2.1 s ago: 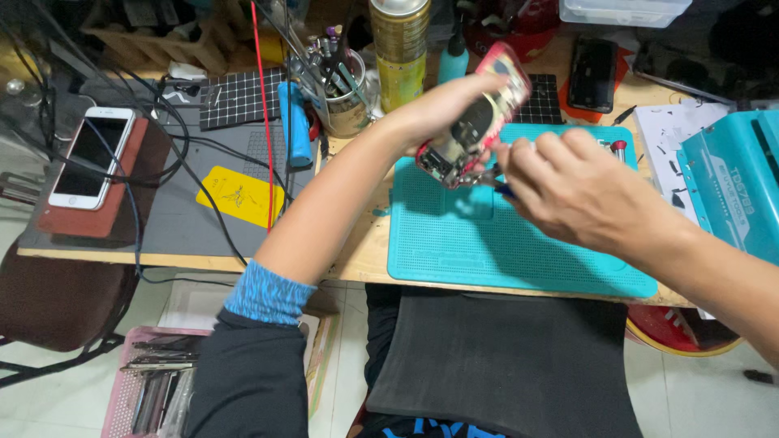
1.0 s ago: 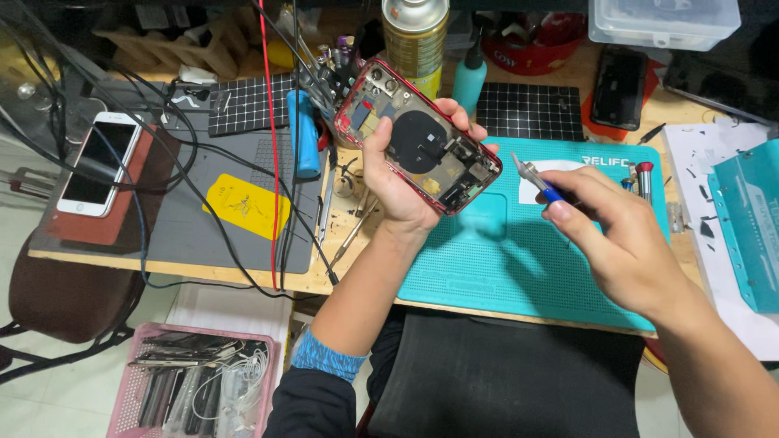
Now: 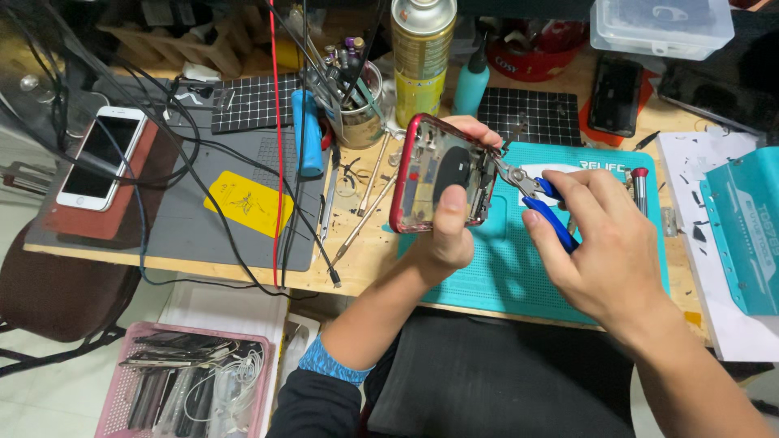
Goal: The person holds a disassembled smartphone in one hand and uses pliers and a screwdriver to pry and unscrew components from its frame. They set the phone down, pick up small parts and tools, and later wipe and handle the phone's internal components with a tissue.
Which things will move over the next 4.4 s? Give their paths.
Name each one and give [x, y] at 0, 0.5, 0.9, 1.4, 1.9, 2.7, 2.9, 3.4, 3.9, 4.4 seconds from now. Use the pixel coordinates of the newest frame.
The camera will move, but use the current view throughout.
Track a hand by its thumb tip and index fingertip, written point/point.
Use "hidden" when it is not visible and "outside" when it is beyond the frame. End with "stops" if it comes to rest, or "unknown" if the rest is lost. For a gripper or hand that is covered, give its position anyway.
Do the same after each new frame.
red disassembled smartphone frame: [443, 174] [453, 192] [455, 201] [451, 201] [443, 197] [440, 123] [463, 112] [469, 112] [478, 108] [489, 104]
blue-handled cutting pliers: [543, 202] [544, 201] [540, 201] [533, 199] [527, 199] [545, 204] [543, 206] [548, 207] [554, 206] [540, 209]
left hand: [459, 191]/[478, 138] [478, 209]/[483, 145] [482, 214]/[484, 145] [478, 213]/[476, 145] [462, 205]/[466, 138] [402, 84]/[486, 102] [445, 47]/[503, 109] [457, 46]/[509, 110] [457, 55]/[521, 95] [456, 80]/[507, 117]
right hand: [532, 215]/[548, 180] [530, 212]/[544, 179] [527, 211]/[534, 184] [519, 212]/[525, 186] [514, 209]/[524, 184] [536, 221]/[554, 184] [536, 222]/[553, 187] [539, 224]/[557, 189] [543, 221]/[558, 188] [530, 224]/[548, 186]

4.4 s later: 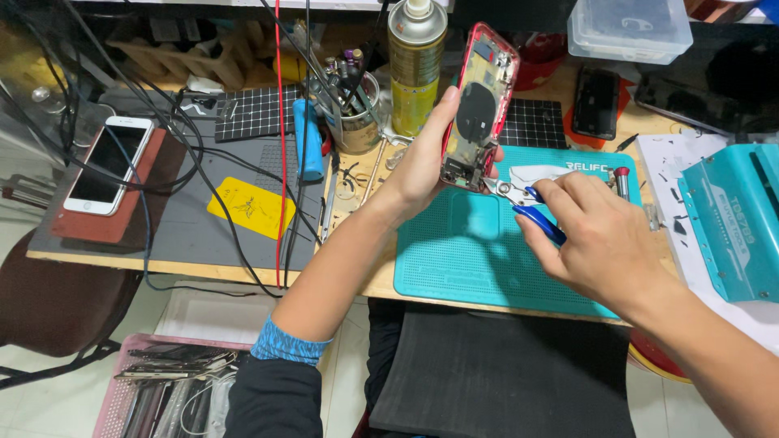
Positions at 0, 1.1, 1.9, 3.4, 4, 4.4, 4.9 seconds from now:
red disassembled smartphone frame: [480, 109] [493, 158] [487, 158] [477, 206] [444, 225] [439, 213] [460, 183]
blue-handled cutting pliers: [531, 207] [517, 230] [519, 195] [538, 188] [545, 209] [542, 196] [526, 204]
left hand: [448, 88]/[497, 122] [484, 109]/[507, 176] [467, 168]/[496, 127] [468, 163]/[511, 195] [468, 185]/[478, 232] [463, 173]/[472, 218] [446, 142]/[486, 164]
right hand: [522, 221]/[537, 185] [518, 250]/[523, 205] [509, 211]/[511, 179] [525, 198]/[541, 165] [541, 223]/[550, 184] [543, 211]/[551, 168] [522, 186]/[531, 161]

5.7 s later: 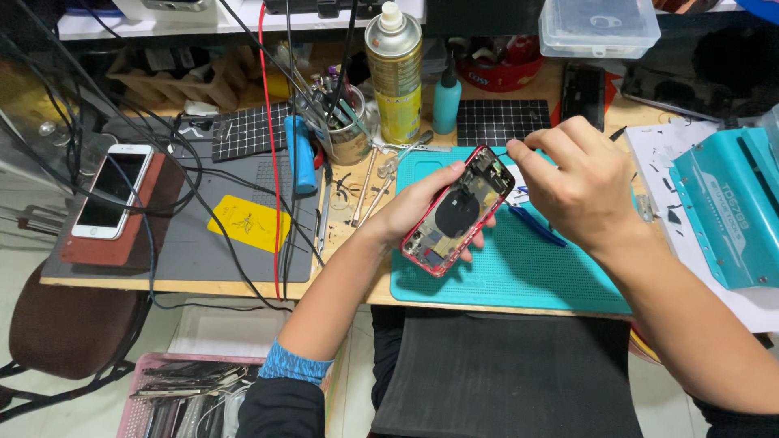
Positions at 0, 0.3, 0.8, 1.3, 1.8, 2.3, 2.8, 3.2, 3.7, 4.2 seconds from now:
red disassembled smartphone frame: [458, 211] [458, 203] [473, 178] [473, 164] [468, 169] [473, 165] [456, 164] [451, 173] [436, 134] [441, 123]
blue-handled cutting pliers: [527, 217] [527, 217] [527, 217] [527, 217] [527, 217] [527, 217] [527, 217] [526, 206] [533, 189] [501, 194]
left hand: [456, 162]/[494, 203] [459, 157]/[493, 196] [473, 177]/[485, 142] [479, 187]/[472, 129] [479, 201]/[471, 126] [483, 208]/[466, 136] [469, 186]/[447, 118] [440, 157]/[441, 124] [452, 169]/[415, 94] [453, 162]/[429, 92]
right hand: [526, 154]/[513, 144] [507, 174]/[508, 171] [505, 159]/[499, 169] [500, 166]/[503, 170] [501, 184]/[492, 188] [499, 180]/[504, 187] [528, 146]/[505, 148] [528, 229]/[532, 186] [547, 168]/[499, 183] [506, 205]/[483, 178]

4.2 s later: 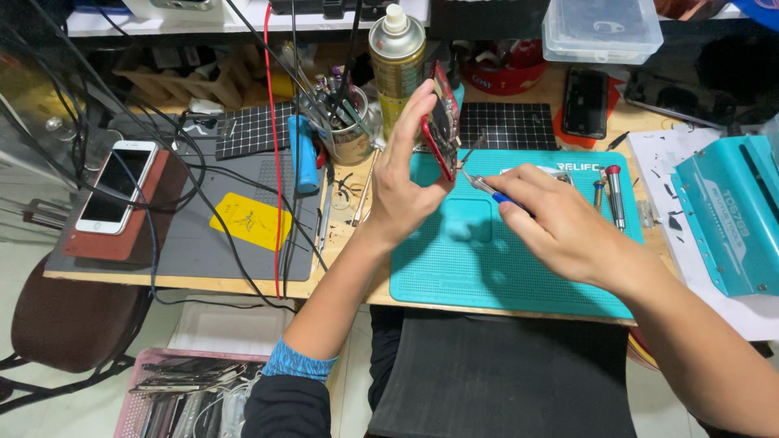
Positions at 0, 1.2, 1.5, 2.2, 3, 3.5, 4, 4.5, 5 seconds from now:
red disassembled smartphone frame: [443, 125] [449, 127] [458, 142] [481, 220] [444, 150] [455, 122] [477, 142] [523, 169] [501, 199]
blue-handled cutting pliers: [502, 197] [503, 198] [502, 199] [505, 207] [505, 176] [490, 195] [510, 212] [558, 199] [570, 183]
left hand: [454, 165]/[431, 94] [458, 173]/[442, 98] [465, 187]/[445, 100] [465, 214]/[490, 158] [472, 186]/[466, 166] [459, 109]/[471, 112] [468, 112]/[484, 84] [519, 203]/[523, 116] [527, 159]/[542, 153]
right hand: [506, 208]/[483, 180] [503, 212]/[489, 184] [509, 216]/[489, 184] [512, 223]/[497, 183] [511, 178]/[513, 196] [493, 201]/[484, 189] [513, 228]/[504, 202] [561, 213]/[547, 186] [568, 196]/[572, 166]

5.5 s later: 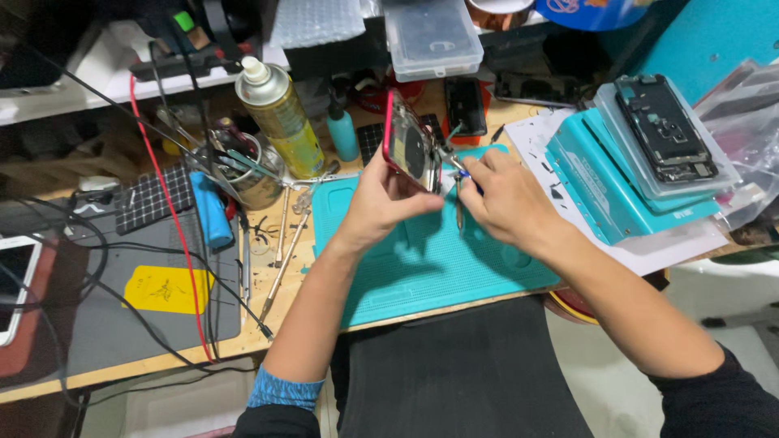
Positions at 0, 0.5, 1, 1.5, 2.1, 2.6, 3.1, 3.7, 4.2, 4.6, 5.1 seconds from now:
red disassembled smartphone frame: [411, 144] [378, 138] [381, 137] [398, 166] [423, 187] [396, 154] [369, 140] [402, 157] [393, 176] [387, 144] [383, 145]
blue-handled cutting pliers: [466, 175] [444, 191] [438, 199] [431, 212] [446, 171] [454, 151] [436, 187] [432, 195] [452, 149] [446, 154] [428, 207]
left hand: [435, 200]/[421, 146] [356, 138]/[394, 107] [367, 117]/[384, 103] [371, 126]/[406, 115] [422, 174]/[421, 135] [420, 192]/[405, 145] [344, 107]/[374, 80] [369, 121]/[420, 122] [344, 167]/[395, 140] [417, 189]/[382, 119] [369, 103]/[395, 112]
right hand: [465, 183]/[465, 165] [445, 205]/[443, 179] [440, 215]/[435, 184] [437, 228]/[420, 193] [449, 184]/[441, 152] [456, 166]/[455, 145] [438, 200]/[434, 171] [436, 210]/[422, 176] [454, 161]/[448, 139] [447, 165]/[441, 144] [434, 223]/[419, 195]

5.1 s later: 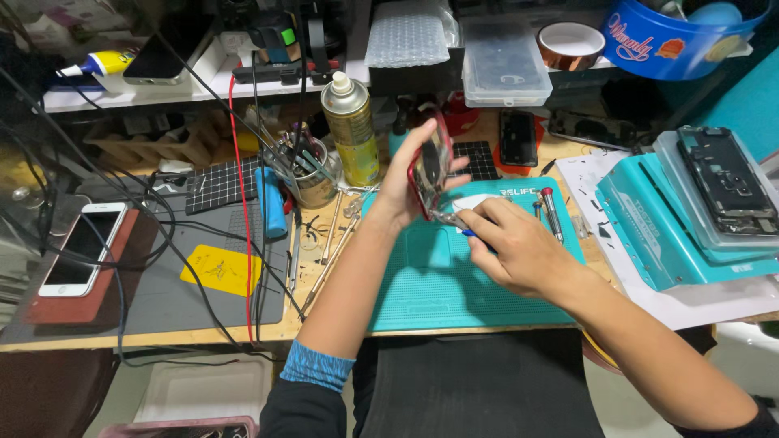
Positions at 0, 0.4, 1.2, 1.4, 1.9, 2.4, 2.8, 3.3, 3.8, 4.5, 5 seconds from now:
red disassembled smartphone frame: [431, 164] [448, 228] [438, 159] [428, 150] [424, 170] [451, 222] [434, 194] [416, 158] [435, 165] [443, 161] [402, 163]
blue-handled cutting pliers: [469, 229] [476, 206] [488, 200] [478, 212] [468, 232] [480, 204] [495, 183] [478, 214] [471, 210] [492, 175] [464, 219]
left hand: [425, 124]/[447, 136] [427, 160]/[485, 178] [471, 188]/[435, 120] [452, 148]/[441, 109] [417, 128]/[448, 158] [442, 171]/[474, 185] [397, 187]/[439, 163] [426, 116]/[418, 82] [419, 149]/[436, 153] [453, 214]/[426, 144] [398, 128]/[428, 114]
right hand: [473, 245]/[462, 216] [480, 218]/[469, 192] [488, 211]/[485, 188] [479, 225]/[476, 200] [475, 243]/[463, 211] [483, 217]/[476, 185] [497, 196]/[495, 172] [480, 225]/[474, 201] [476, 222]/[461, 197] [489, 185]/[487, 167] [467, 235]/[460, 207]

